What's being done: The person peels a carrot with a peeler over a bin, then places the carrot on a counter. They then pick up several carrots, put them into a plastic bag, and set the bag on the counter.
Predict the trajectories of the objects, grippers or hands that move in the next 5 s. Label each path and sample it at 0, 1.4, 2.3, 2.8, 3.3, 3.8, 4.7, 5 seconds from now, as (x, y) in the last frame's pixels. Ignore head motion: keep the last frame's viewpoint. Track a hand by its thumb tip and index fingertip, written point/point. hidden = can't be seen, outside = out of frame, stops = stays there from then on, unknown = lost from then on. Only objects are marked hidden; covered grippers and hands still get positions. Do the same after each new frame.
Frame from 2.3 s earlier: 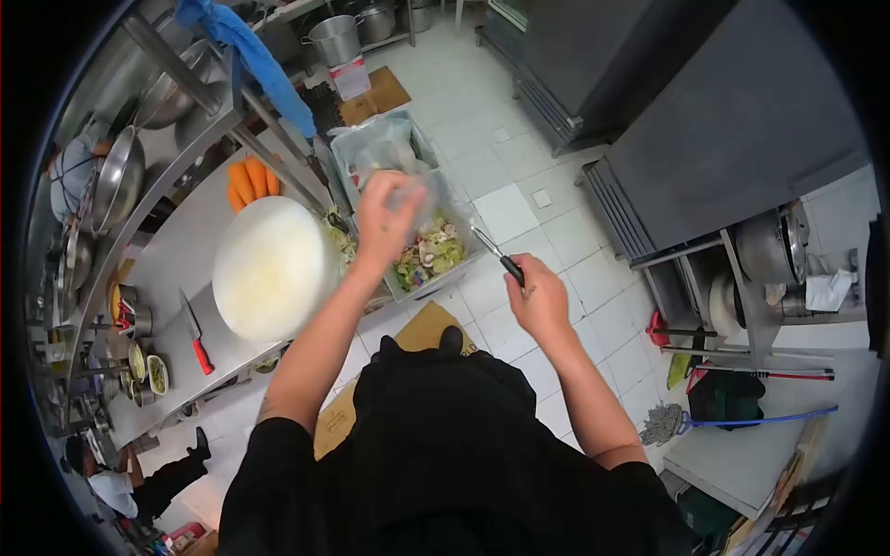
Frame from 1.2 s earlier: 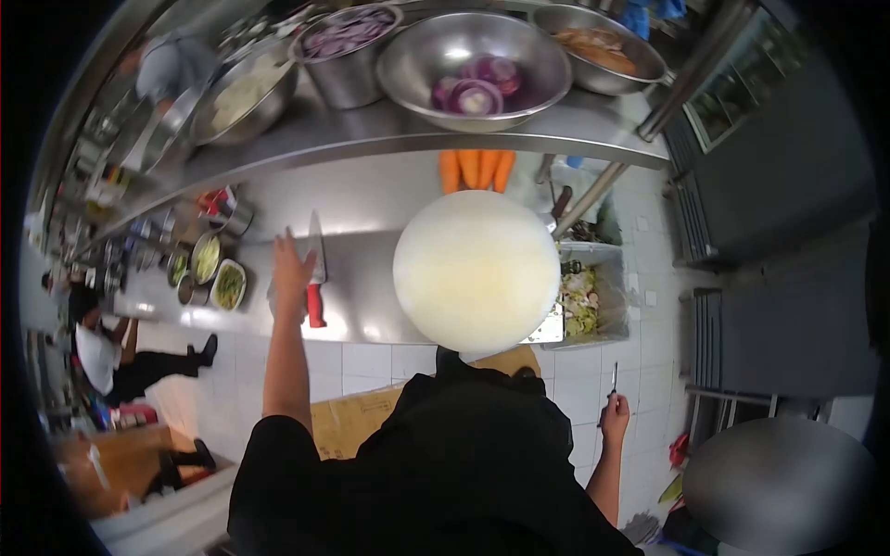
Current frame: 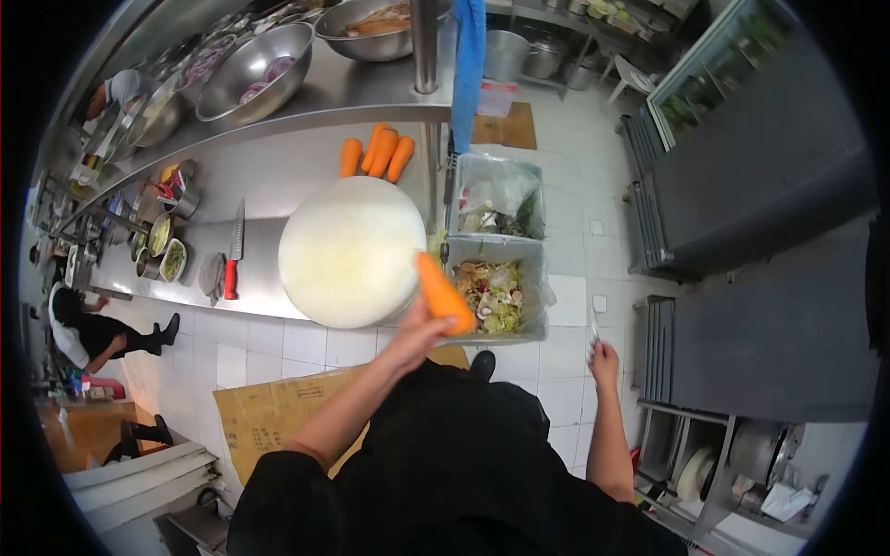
black-handled metal peeler: (595, 335) (492, 307) (488, 308) (470, 334) (477, 317) (469, 324) (458, 339) (448, 362)
tapered orange carrot: (444, 295) (455, 318) (448, 334) (438, 333) (430, 339) stops
left hand: (451, 316)/(441, 284) (447, 298)/(462, 303) (439, 311)/(457, 314) (428, 311)/(447, 317) (420, 316)/(442, 324) (412, 319)/(432, 328) stops
right hand: (596, 343)/(590, 346) (491, 318)/(496, 314) (491, 318)/(494, 317) (473, 344)/(476, 338) (479, 326)/(482, 323) (474, 335)/(476, 333) (465, 347)/(469, 343) (455, 369)/(458, 361)

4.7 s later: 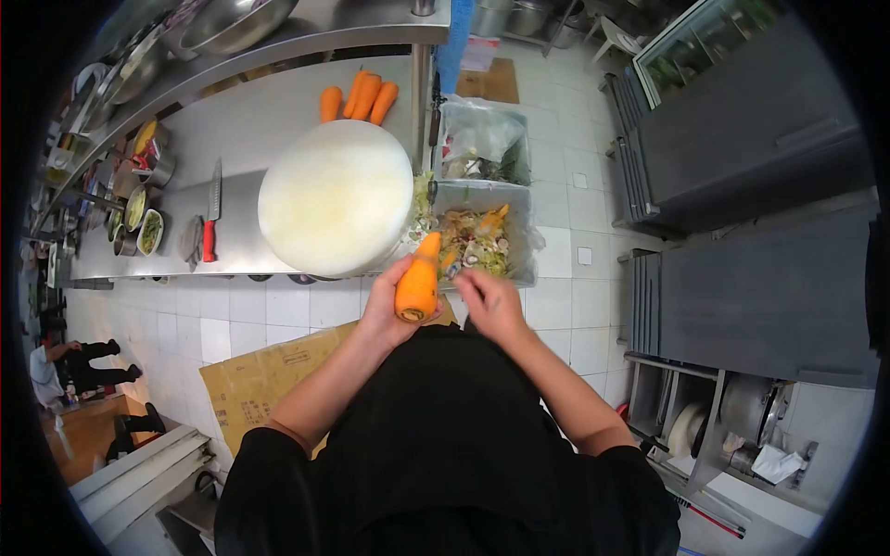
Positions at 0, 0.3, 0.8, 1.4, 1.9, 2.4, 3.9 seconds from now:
black-handled metal peeler: (453, 272) (445, 295) (468, 249) (454, 274) (466, 262) (442, 301) (456, 254)
left hand: (404, 256)/(429, 265) (402, 258)/(427, 267) (404, 265)/(429, 275) (405, 263)/(430, 272) (405, 268)/(428, 277) stops
right hand: (461, 280)/(464, 277) (453, 303)/(455, 294) (473, 262)/(477, 265) (462, 282)/(465, 276) (470, 273)/(472, 272) (450, 309)/(455, 304) (462, 265)/(469, 263)

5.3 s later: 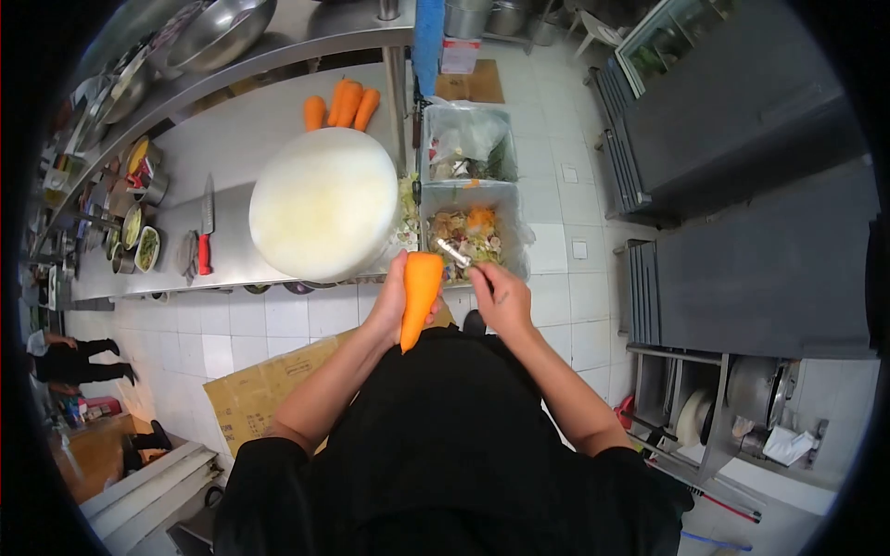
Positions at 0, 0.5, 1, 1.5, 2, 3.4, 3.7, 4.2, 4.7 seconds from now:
black-handled metal peeler: (466, 263) (476, 266) (465, 261) (470, 259) (470, 259) (458, 259) (445, 274) (475, 257) (476, 258)

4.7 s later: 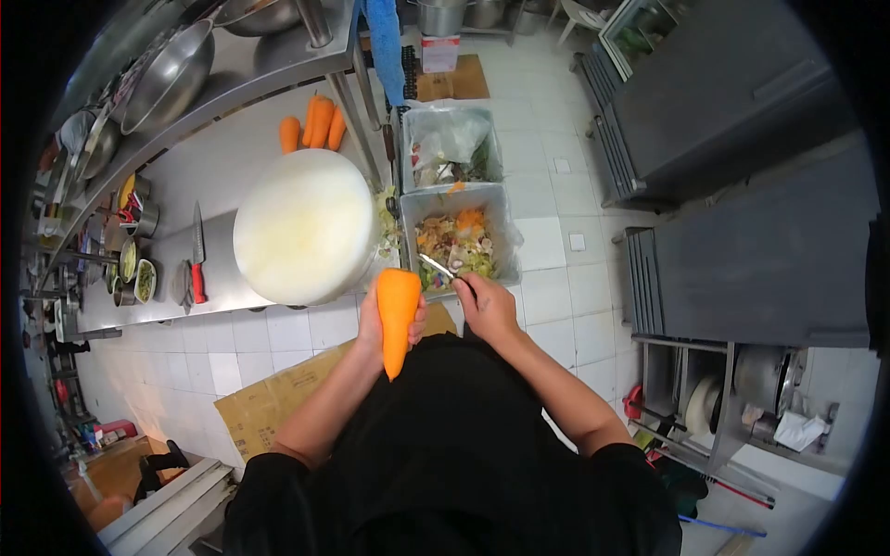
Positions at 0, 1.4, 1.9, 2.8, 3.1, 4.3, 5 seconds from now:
black-handled metal peeler: (451, 275) (481, 337) (513, 276) (436, 256) (408, 323) (428, 283) (411, 285)
tapered orange carrot: (396, 317) (235, 244) stops
long blunt orange carrot: (289, 135) (281, 143) (255, 158) (379, 300) (376, 306) (356, 327) (360, 328)
left hand: (379, 274)/(419, 303) (293, 132)/(294, 143) (250, 177)/(261, 174) (379, 279)/(405, 280) (374, 283)/(396, 284) (358, 301)/(382, 305) (361, 301)/(385, 306)
right hand: (457, 287)/(463, 284) (483, 343)/(487, 350) (517, 277)/(523, 282) (442, 271)/(446, 268) (417, 325)/(422, 318) (425, 291)/(429, 292) (415, 298)/(418, 295)

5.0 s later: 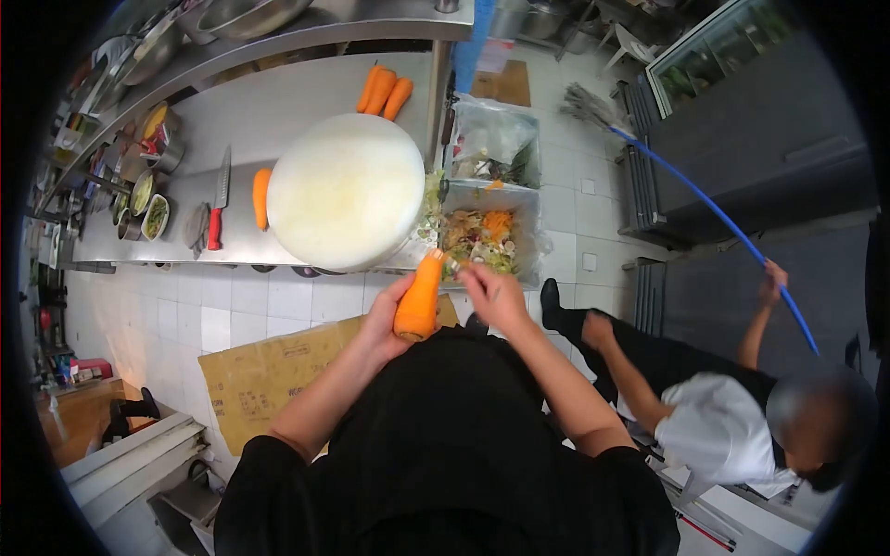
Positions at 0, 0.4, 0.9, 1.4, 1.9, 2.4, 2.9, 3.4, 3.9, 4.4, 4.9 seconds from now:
black-handled metal peeler: (462, 268) (466, 261) (468, 262) (450, 300) (445, 304) (460, 269) (478, 255) (473, 284) (457, 306) (501, 279) (498, 276)
long blunt orange carrot: (420, 299) (419, 304) (416, 301) (411, 296) (418, 290) (422, 302) (426, 307) (422, 300) (420, 295) (424, 258) (451, 277)
left hand: (408, 274)/(431, 285) (409, 280)/(433, 289) (402, 276)/(427, 288) (397, 274)/(422, 282) (399, 271)/(427, 284) (408, 276)/(436, 290) (412, 282)/(438, 293) (410, 281)/(435, 293) (409, 277)/(432, 288) (394, 244)/(434, 248) (433, 232)/(468, 252)
right hand: (464, 281)/(466, 280) (468, 274)/(471, 273) (469, 270)/(472, 271) (458, 306)/(460, 304) (455, 312)/(460, 308) (463, 276)/(465, 276) (479, 273)/(480, 271) (472, 293)/(474, 289) (467, 314)/(467, 309) (505, 284)/(505, 291) (507, 288)/(508, 282)

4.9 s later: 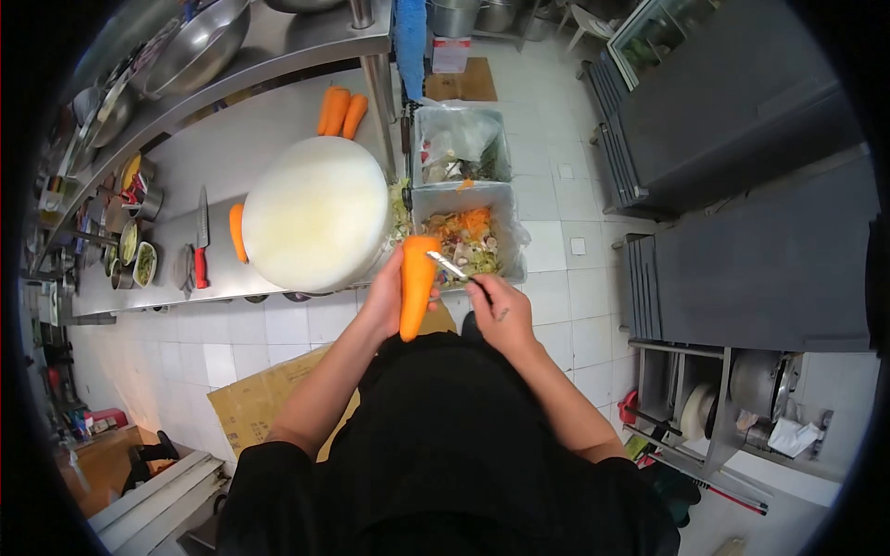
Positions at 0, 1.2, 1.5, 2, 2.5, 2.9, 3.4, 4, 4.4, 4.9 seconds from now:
black-handled metal peeler: (462, 275) (440, 275) (427, 281) (460, 268) (419, 285) (440, 275) (442, 274) (428, 280) (422, 291) (442, 279)
long blunt orange carrot: (417, 284) (403, 304) (401, 305) (394, 303) (397, 303) (396, 303) (401, 303) (396, 306) (398, 311) (399, 314)
left hand: (393, 242)/(431, 256) (375, 261)/(415, 284) (373, 261)/(414, 289) (366, 256)/(412, 278) (375, 256)/(416, 280) (375, 260)/(416, 285) (377, 259)/(417, 285) (368, 257)/(413, 280) (374, 261)/(414, 288) (373, 266)/(416, 288)
right hand: (471, 286)/(474, 280) (443, 281)/(446, 274) (435, 287)/(437, 285) (467, 274)/(467, 282) (438, 287)/(439, 284) (445, 285)/(447, 288) (450, 281)/(453, 285) (439, 289)/(444, 289) (435, 299)/(439, 298) (452, 290)/(456, 290)

